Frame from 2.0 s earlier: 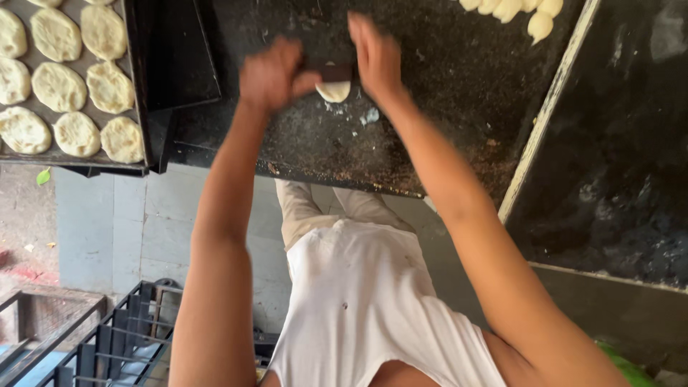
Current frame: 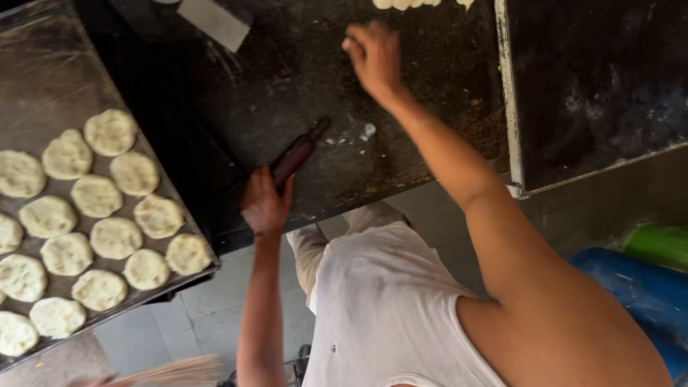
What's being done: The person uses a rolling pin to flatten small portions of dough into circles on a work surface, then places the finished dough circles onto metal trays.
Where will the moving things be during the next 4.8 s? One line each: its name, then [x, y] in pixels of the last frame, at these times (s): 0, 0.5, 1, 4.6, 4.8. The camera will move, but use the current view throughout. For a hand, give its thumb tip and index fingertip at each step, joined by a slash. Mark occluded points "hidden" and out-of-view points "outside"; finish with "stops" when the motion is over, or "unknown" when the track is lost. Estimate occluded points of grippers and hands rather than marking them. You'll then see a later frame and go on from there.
dark wooden rolling pin: [290, 160] [287, 164] [271, 157] [296, 161] [287, 157]

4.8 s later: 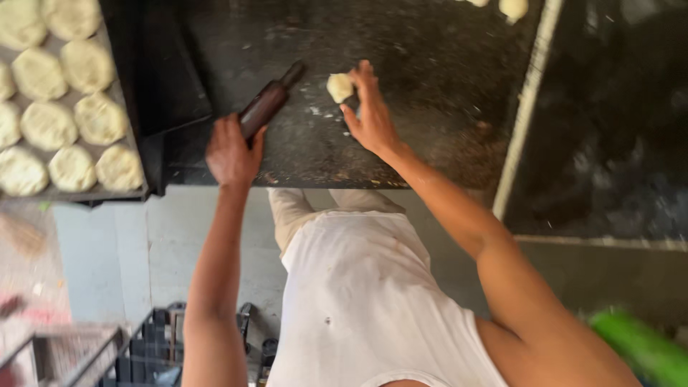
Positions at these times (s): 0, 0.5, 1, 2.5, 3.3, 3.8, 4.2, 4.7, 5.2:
dark wooden rolling pin: [261, 109] [257, 112] [305, 113] hidden [295, 114] [297, 120] [290, 120] [335, 115] [284, 108]
pale dough piece: [340, 87] [314, 107] [314, 107] hidden hidden hidden hidden hidden hidden
pale dough piece: hidden hidden hidden hidden hidden [381, 90] [349, 115] stops
left hand: [262, 128]/[234, 114] [259, 132]/[230, 119] [299, 121]/[273, 99] [304, 144]/[293, 112] [290, 128]/[267, 107] [295, 136]/[271, 122] [290, 137]/[264, 125] [331, 125]/[309, 101] [291, 130]/[266, 116]
right hand: [342, 104]/[341, 82] [315, 133]/[312, 94] [331, 69]/[328, 66] unknown

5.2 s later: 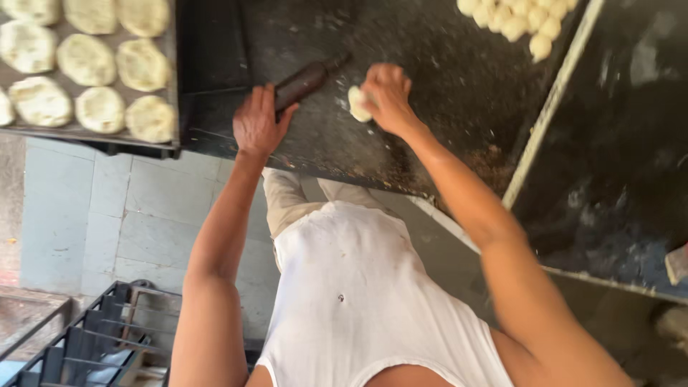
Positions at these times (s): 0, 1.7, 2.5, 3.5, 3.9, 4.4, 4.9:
dark wooden rolling pin: [298, 86] [311, 99] [303, 86] [339, 126] [311, 108] [322, 112] [323, 113]
pale dough piece: hidden [412, 8] [361, 71] [352, 105] [359, 118] hidden hidden
left hand: [301, 110]/[279, 91] [308, 114]/[286, 93] [303, 108]/[280, 90] [330, 135]/[320, 105] [305, 126]/[287, 109] [320, 128]/[308, 104] [322, 141]/[313, 114]
right hand: [371, 102]/[375, 86] [415, 57]/[412, 42] [371, 88]/[362, 68] [378, 91]/[378, 80] [356, 116]/[355, 108] unknown

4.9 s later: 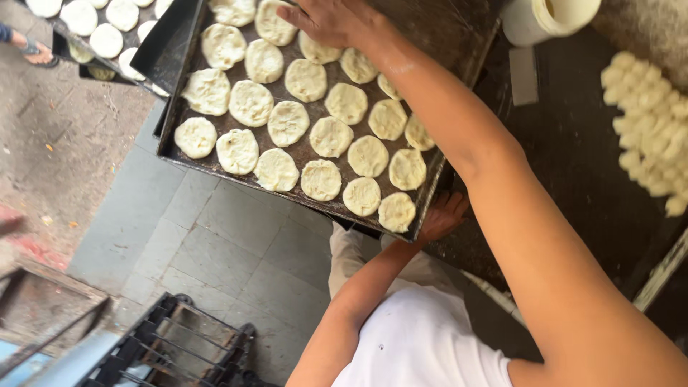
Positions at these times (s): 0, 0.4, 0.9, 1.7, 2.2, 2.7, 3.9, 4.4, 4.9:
dark wooden rolling pin: [472, 198] [471, 199] [476, 203] [468, 192] [492, 204] [467, 198] hidden [493, 215] [487, 188]
pale dough piece: hidden hidden [568, 169] [519, 210] [499, 219] [502, 219] hidden hidden hidden
left hand: [461, 220]/[467, 198] [458, 211]/[455, 188] [467, 214]/[462, 195] [458, 208]/[450, 192] [491, 216]/[475, 194] [454, 206]/[445, 187] [469, 221]/[471, 200] [484, 223]/[482, 202] [475, 201]/[471, 183]
right hand: [282, 16]/[296, 17] [535, 116]/[538, 109] [576, 183]/[579, 178] [495, 245]/[524, 211] [530, 182]/[527, 178] [505, 218]/[506, 211] [498, 104]/[487, 107] unknown

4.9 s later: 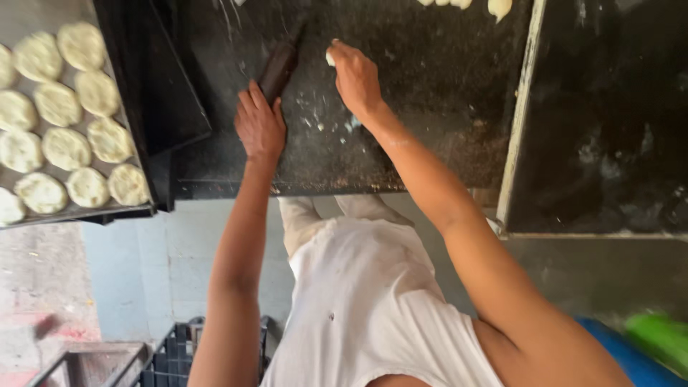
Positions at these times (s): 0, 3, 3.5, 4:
dark wooden rolling pin: [276, 73] [316, 118] [307, 101] [301, 99]
left hand: [276, 96]/[250, 78] [309, 135]/[290, 113] [309, 119]/[285, 106] [304, 119]/[279, 108]
right hand: [338, 65]/[328, 51] outside [392, 64]/[388, 62] [358, 101]/[335, 85]

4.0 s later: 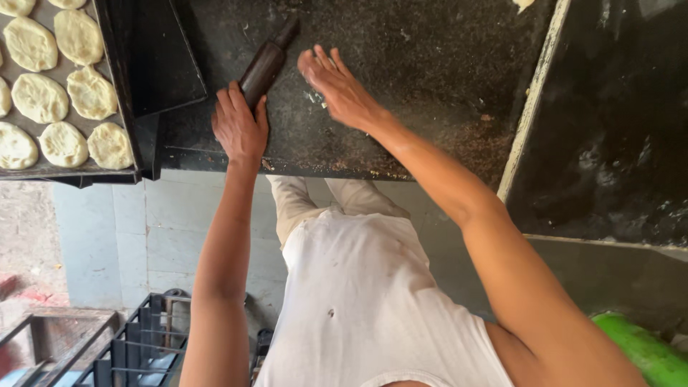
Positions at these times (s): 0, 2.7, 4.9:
dark wooden rolling pin: [260, 74] [279, 97] hidden
left hand: [263, 97]/[235, 82] [275, 113]/[250, 91] [281, 131]/[261, 112]
right hand: [325, 83]/[299, 63] [405, 30]/[402, 18] unknown

